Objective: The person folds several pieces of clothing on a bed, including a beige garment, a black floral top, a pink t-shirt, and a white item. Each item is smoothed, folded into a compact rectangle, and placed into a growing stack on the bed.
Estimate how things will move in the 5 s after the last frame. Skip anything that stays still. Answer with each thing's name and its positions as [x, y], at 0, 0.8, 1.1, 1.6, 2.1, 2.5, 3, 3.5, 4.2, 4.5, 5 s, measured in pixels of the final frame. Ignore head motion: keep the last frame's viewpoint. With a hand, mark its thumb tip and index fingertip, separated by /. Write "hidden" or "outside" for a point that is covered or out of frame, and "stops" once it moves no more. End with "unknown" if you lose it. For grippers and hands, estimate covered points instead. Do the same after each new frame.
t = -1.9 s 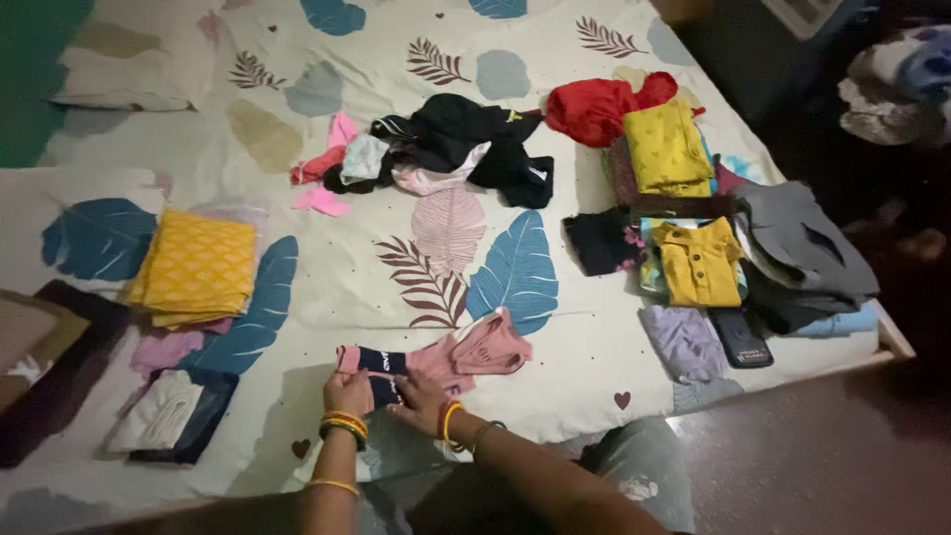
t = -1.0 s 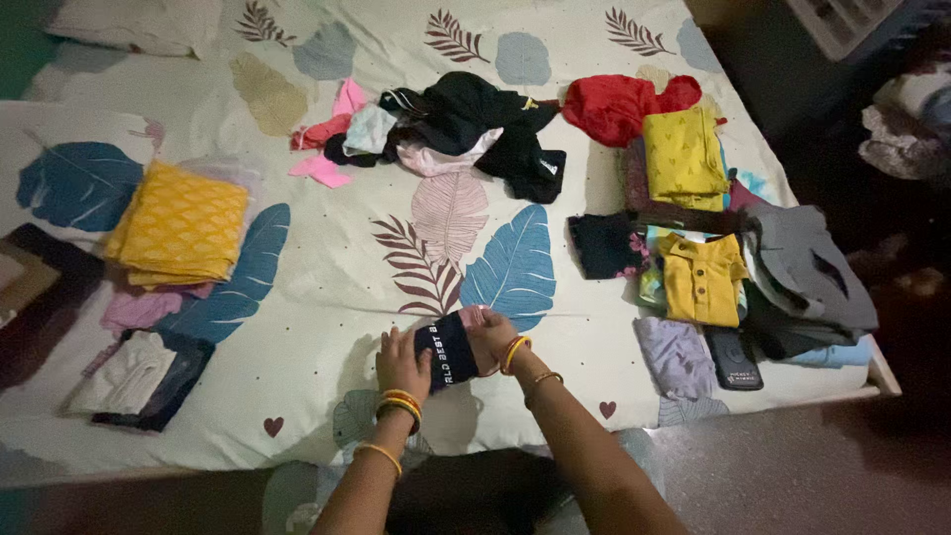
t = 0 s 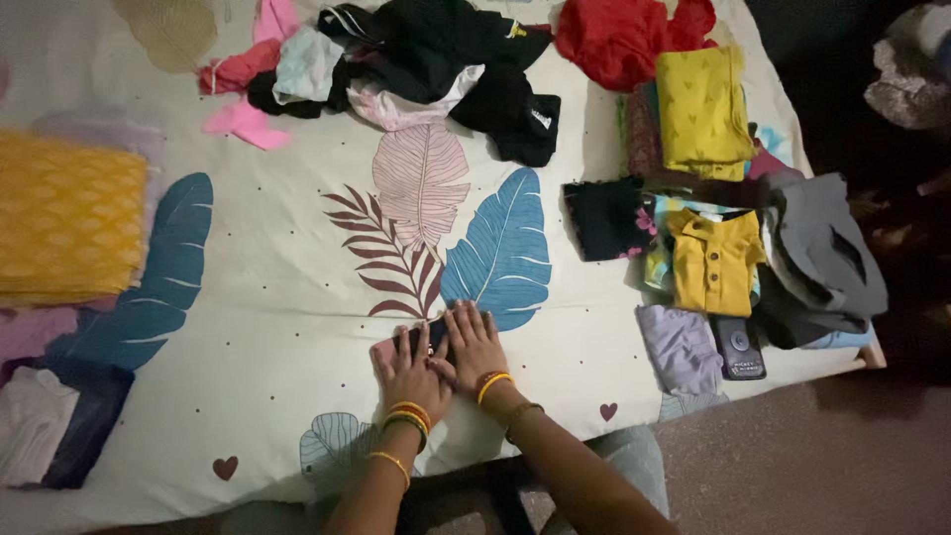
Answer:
pink printed t-shirt: [428, 346] [429, 350] [432, 349] [417, 361] [424, 367] [428, 374] [430, 366] [404, 410] [171, 389] [171, 384] [155, 415]
left hand: [445, 382]/[445, 332] [435, 436]/[419, 385] [429, 424]/[411, 390] [337, 392]/[389, 385] [400, 399]/[403, 394] [401, 404]/[404, 399] [409, 398]/[408, 394] [386, 429]/[398, 422] [95, 416]/[92, 426] [202, 403]/[185, 396] [414, 390]/[391, 355]
right hand: [431, 359]/[450, 306] [460, 323]/[481, 312] [454, 329]/[466, 318] [429, 454]/[423, 445] [409, 369]/[399, 331] [401, 392]/[402, 345] [454, 385]/[481, 362] [438, 451]/[421, 421] [414, 398]/[403, 401] [406, 409]/[390, 401] [443, 368]/[433, 362]

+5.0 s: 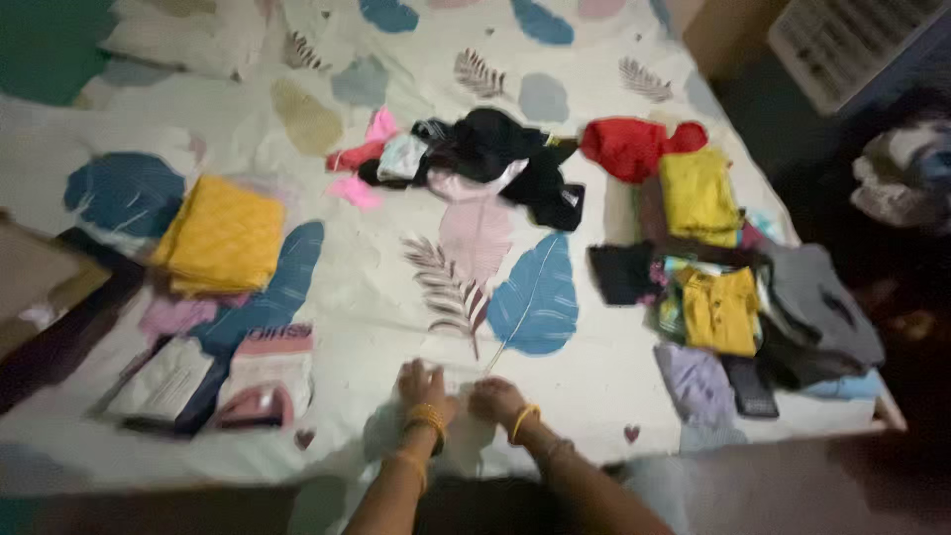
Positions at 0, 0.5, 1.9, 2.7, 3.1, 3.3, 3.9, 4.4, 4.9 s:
white pastel-patterned underwear: [401, 158] [401, 158] [462, 303] [497, 383] [503, 389] [503, 401] [524, 369] [519, 370] [524, 381]
left hand: [454, 401]/[438, 372] [473, 362]/[456, 331] [477, 358]/[441, 312] [474, 331]/[490, 327] [516, 387]/[507, 333] [502, 390]/[521, 346] [472, 358]/[482, 337] [482, 358]/[475, 328] [488, 379]/[474, 351]
right hand: [480, 382]/[472, 378] [448, 301]/[447, 296] [497, 375]/[493, 370] [518, 349]/[515, 330] [514, 354]/[517, 343] [538, 344]/[550, 318] [583, 330]/[581, 325] [573, 350]/[563, 346] [582, 362]/[578, 349]

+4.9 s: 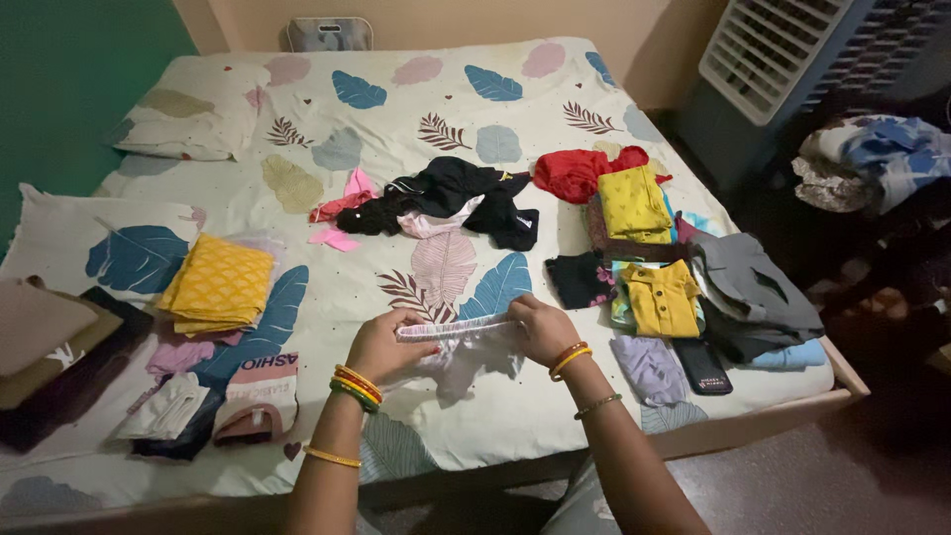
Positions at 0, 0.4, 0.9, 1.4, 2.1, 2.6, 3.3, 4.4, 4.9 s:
white pastel-patterned underwear: [464, 351] [463, 350] [473, 346] [456, 343] [457, 350] [444, 361] [471, 377] [489, 366] [461, 349]
left hand: [431, 351]/[420, 330] [425, 342]/[414, 328] [455, 357]/[470, 334] [449, 350]/[442, 310] [454, 348]/[459, 317] [399, 339]/[409, 309] [457, 365]/[462, 329] [455, 371]/[447, 351] [423, 349]/[417, 346]
right hand: [515, 331]/[511, 320] [507, 336]/[513, 332] [514, 317]/[517, 296] [478, 342]/[486, 335] [474, 356]/[481, 327] [490, 358]/[495, 353] [472, 370]/[467, 344] [505, 337]/[508, 316] [507, 318]/[505, 298]

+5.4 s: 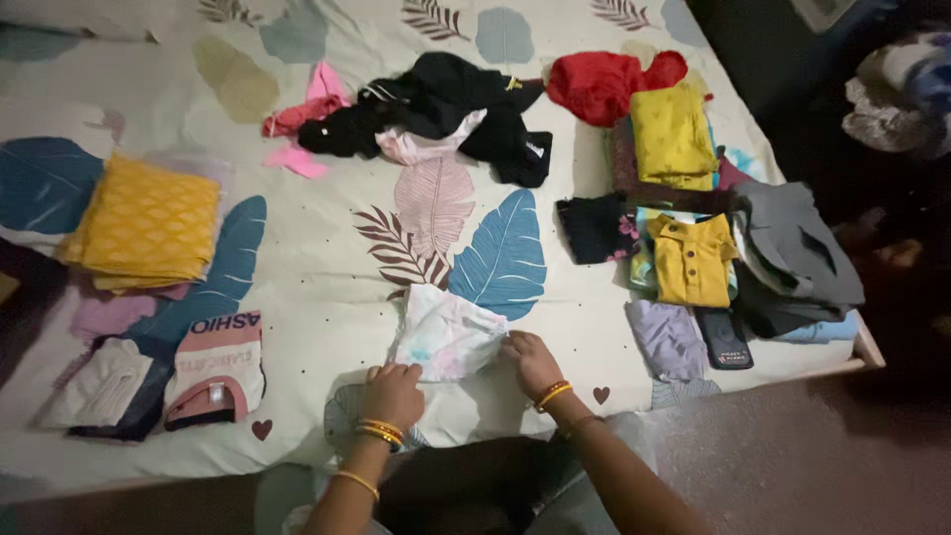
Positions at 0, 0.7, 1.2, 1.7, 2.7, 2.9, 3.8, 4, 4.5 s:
white pastel-patterned underwear: [449, 334] [448, 340] [439, 335] [439, 327] [421, 329] [422, 325] [414, 379] [413, 384] [302, 339]
left hand: [414, 385]/[419, 369] [458, 352]/[435, 302] [478, 404]/[452, 357] [403, 343]/[432, 343] [453, 375]/[417, 335] [432, 374]/[424, 331] [354, 376]/[387, 360] [369, 382]/[393, 363] [290, 350]/[290, 346]
right hand: [515, 357]/[502, 345] [468, 344]/[460, 322] [475, 336]/[506, 317] [447, 327]/[470, 303] [425, 341]/[420, 311] [435, 346]/[427, 319] [432, 381]/[430, 364] [420, 386]/[413, 356] [401, 366]/[401, 339]

